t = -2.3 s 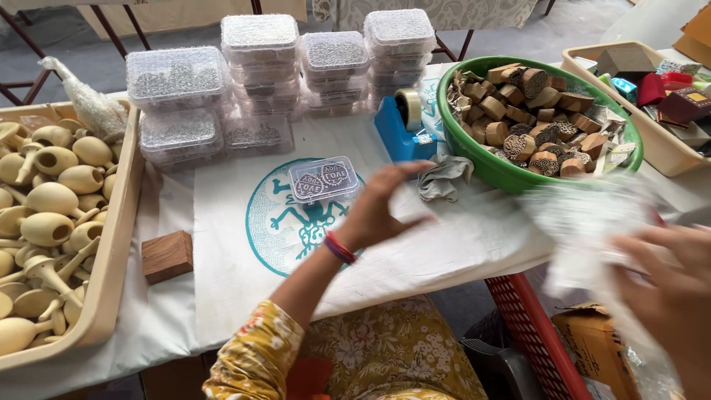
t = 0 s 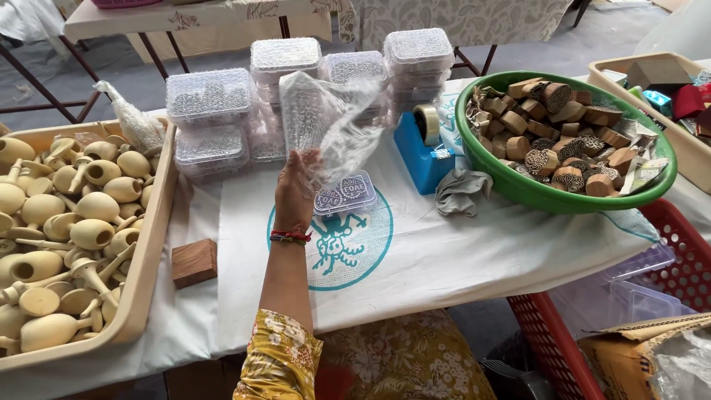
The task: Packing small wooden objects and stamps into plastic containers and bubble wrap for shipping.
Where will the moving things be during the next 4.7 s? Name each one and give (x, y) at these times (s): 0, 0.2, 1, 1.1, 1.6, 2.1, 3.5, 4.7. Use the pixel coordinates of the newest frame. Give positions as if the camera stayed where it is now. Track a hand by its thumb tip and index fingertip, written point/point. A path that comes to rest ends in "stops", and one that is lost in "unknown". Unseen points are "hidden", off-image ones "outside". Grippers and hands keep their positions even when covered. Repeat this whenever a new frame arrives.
bubble wrap sheet: (331, 124) (333, 113) (356, 135) (362, 135) (350, 149) (352, 136) (302, 138) (366, 190)
clear plastic box of wooden stamps: (344, 194) (344, 194) (344, 194) (344, 194) (344, 194) (344, 194) (344, 194) (344, 156)
left hand: (292, 155)/(313, 152) (311, 158)/(321, 147) (315, 160)/(328, 148) (315, 160)/(326, 146) (307, 162)/(313, 164) (296, 155)/(305, 153) (268, 167)/(249, 152) (345, 207)/(349, 193)

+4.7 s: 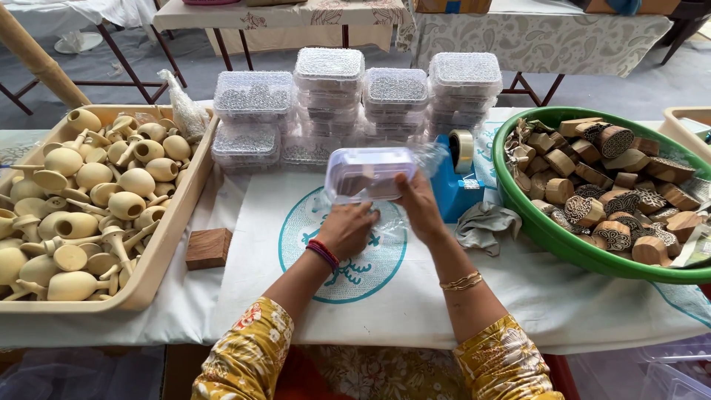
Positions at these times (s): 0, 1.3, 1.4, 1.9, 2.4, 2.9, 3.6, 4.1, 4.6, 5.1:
bubble wrap sheet: (391, 211) (356, 185) (355, 183) (359, 196) (355, 197) (360, 200) (349, 223) (351, 224) stops
clear plastic box of wooden stamps: (371, 174) (365, 206) (365, 207) (362, 216) (361, 217) (362, 216) (348, 220) stops
left hand: (368, 224)/(375, 210) (334, 178)/(328, 157) (326, 175)/(316, 151) (335, 183)/(329, 182) (308, 186)/(298, 172) (338, 185)/(333, 177) (332, 175)/(328, 171) (343, 189)/(342, 190) (358, 185)/(340, 204) (351, 185)/(346, 194)
right hand: (404, 176)/(393, 162) (389, 196)/(391, 193) (390, 196)/(393, 200) (386, 202)/(391, 206) (385, 208)/(390, 207) (385, 200)/(412, 161) (361, 247)/(351, 207) stops

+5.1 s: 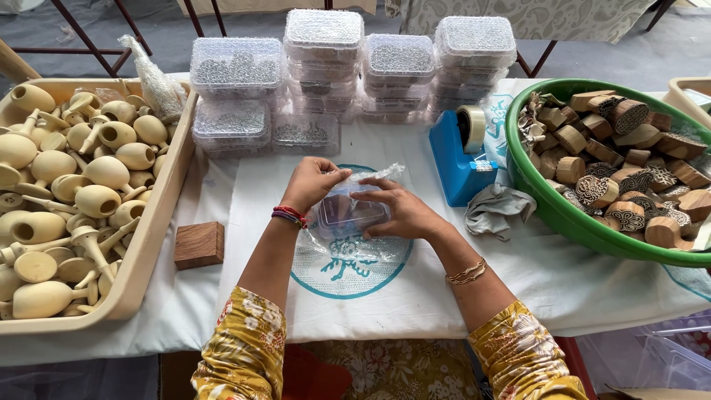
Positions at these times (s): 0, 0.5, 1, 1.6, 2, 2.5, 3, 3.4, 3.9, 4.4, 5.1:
bubble wrap sheet: (352, 217) (355, 225) (356, 228) (352, 227) (354, 231) (356, 232) (359, 233) (356, 232) (353, 223) (348, 220) (351, 214)
clear plastic box of wooden stamps: (351, 211) (352, 216) (355, 217) (355, 217) (355, 217) (355, 217) (355, 217) (355, 217) (355, 217) (354, 210) (360, 198)
left hand: (349, 171)/(343, 180) (350, 180)/(349, 179) (357, 185)/(350, 188) (357, 176)/(351, 175) (350, 198)/(345, 197) (356, 193)/(357, 191) (357, 195)/(359, 197) (358, 198)/(357, 198) (353, 186)/(351, 168) (336, 185)/(332, 168) (319, 205)/(308, 182)
right hand: (366, 238)/(353, 197) (361, 203)/(368, 154) (364, 196)/(362, 188) (366, 189)/(373, 181) (363, 208)/(362, 202) (363, 196)/(362, 191) (364, 195)/(360, 194) (366, 183)/(362, 186) (364, 211)/(368, 156) (356, 235)/(350, 202) (358, 228)/(366, 189)

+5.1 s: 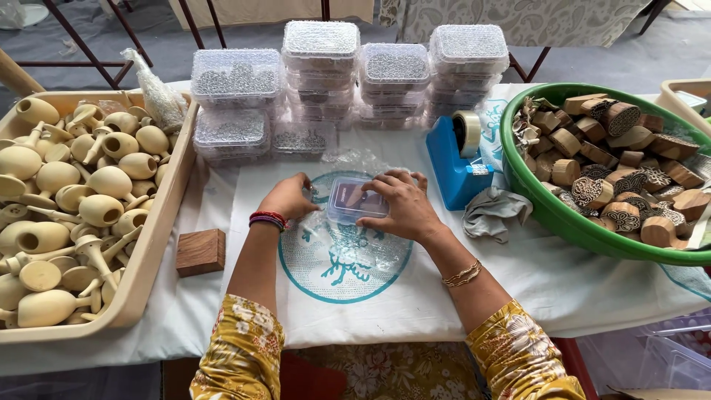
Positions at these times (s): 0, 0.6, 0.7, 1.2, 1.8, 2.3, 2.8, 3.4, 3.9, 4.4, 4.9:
bubble wrap sheet: (350, 217) (359, 218) (358, 218) (358, 219) (367, 210) (362, 209) (357, 208) (358, 207) (373, 205) (368, 203) (366, 203)
clear plastic box of wooden stamps: (359, 200) (363, 203) (363, 203) (363, 201) (369, 193) (358, 193) (361, 195) (361, 196) (372, 192) (367, 192) (363, 190)
left hand: (318, 208)/(307, 185) (335, 177)/(329, 160) (330, 178)/(330, 170) (355, 223)/(351, 185) (356, 217)/(359, 191) (347, 215)/(349, 189) (320, 199)/(305, 170) (340, 191)/(320, 149) (363, 214)/(358, 172) (347, 221)/(344, 172) (342, 217)/(338, 168)
right hand: (357, 229)/(364, 191) (388, 186)/(390, 169) (393, 189)/(391, 181) (388, 224)/(379, 197) (392, 213)/(382, 172) (368, 214)/(364, 180) (370, 216)/(367, 187) (370, 216)/(366, 189) (399, 204)/(402, 163) (385, 223)/(381, 154) (385, 221)/(388, 151)

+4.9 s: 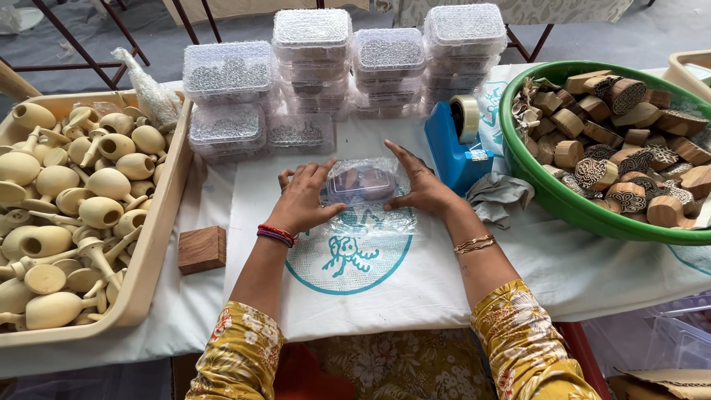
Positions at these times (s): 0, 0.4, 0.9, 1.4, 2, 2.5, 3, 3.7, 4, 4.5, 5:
strip of clear tape: hidden hidden hidden hidden hidden hidden hidden (478, 142) (483, 143) (481, 175) (360, 172)
left hand: (341, 212)/(335, 162) (344, 210)/(340, 177) (358, 209)/(350, 174) (360, 205)/(356, 176) (360, 202)/(364, 175) (358, 203)/(357, 183) (359, 204)/(356, 180) (359, 203)/(355, 181) (358, 202)/(355, 182) (357, 202)/(354, 178) (359, 205)/(353, 160)
right hand: (384, 214)/(385, 143) (387, 213)/(378, 171) (384, 208)/(379, 177) (386, 201)/(384, 179) (383, 200)/(379, 181) (389, 193)/(387, 177) (474, 146)/(482, 152) (482, 145)/(480, 143) (494, 149)/(490, 151) (482, 173)/(482, 172) (362, 171)/(362, 170)

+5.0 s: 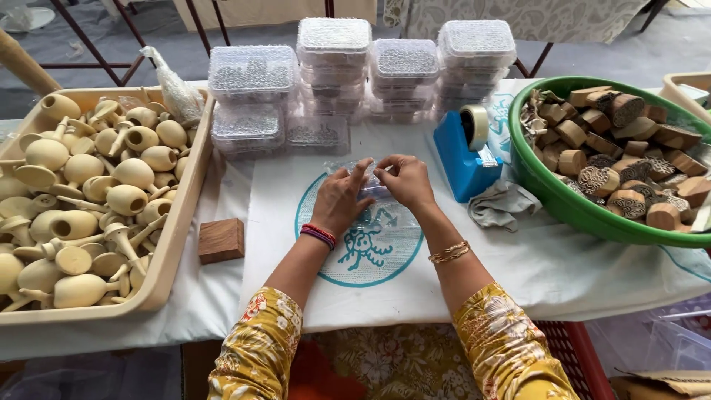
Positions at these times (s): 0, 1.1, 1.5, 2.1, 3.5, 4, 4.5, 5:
bubble wrap sheet: (375, 196) (378, 188) (378, 188) (371, 181) (359, 182) (362, 178) (388, 177) (389, 182)
left hand: (373, 202)/(371, 158) (373, 201)/(373, 179) (377, 201)/(371, 178) (370, 202)/(366, 179) (348, 185)/(334, 181) (347, 171)/(342, 157) (370, 178)/(367, 173) (370, 177)/(368, 175)
right hand: (377, 169)/(377, 168) (384, 180)/(403, 166) (384, 182)/(400, 166) (391, 185)/(391, 185) (381, 169)/(380, 169) (372, 176)/(380, 172) (418, 143)/(410, 136) (423, 160)/(423, 145)

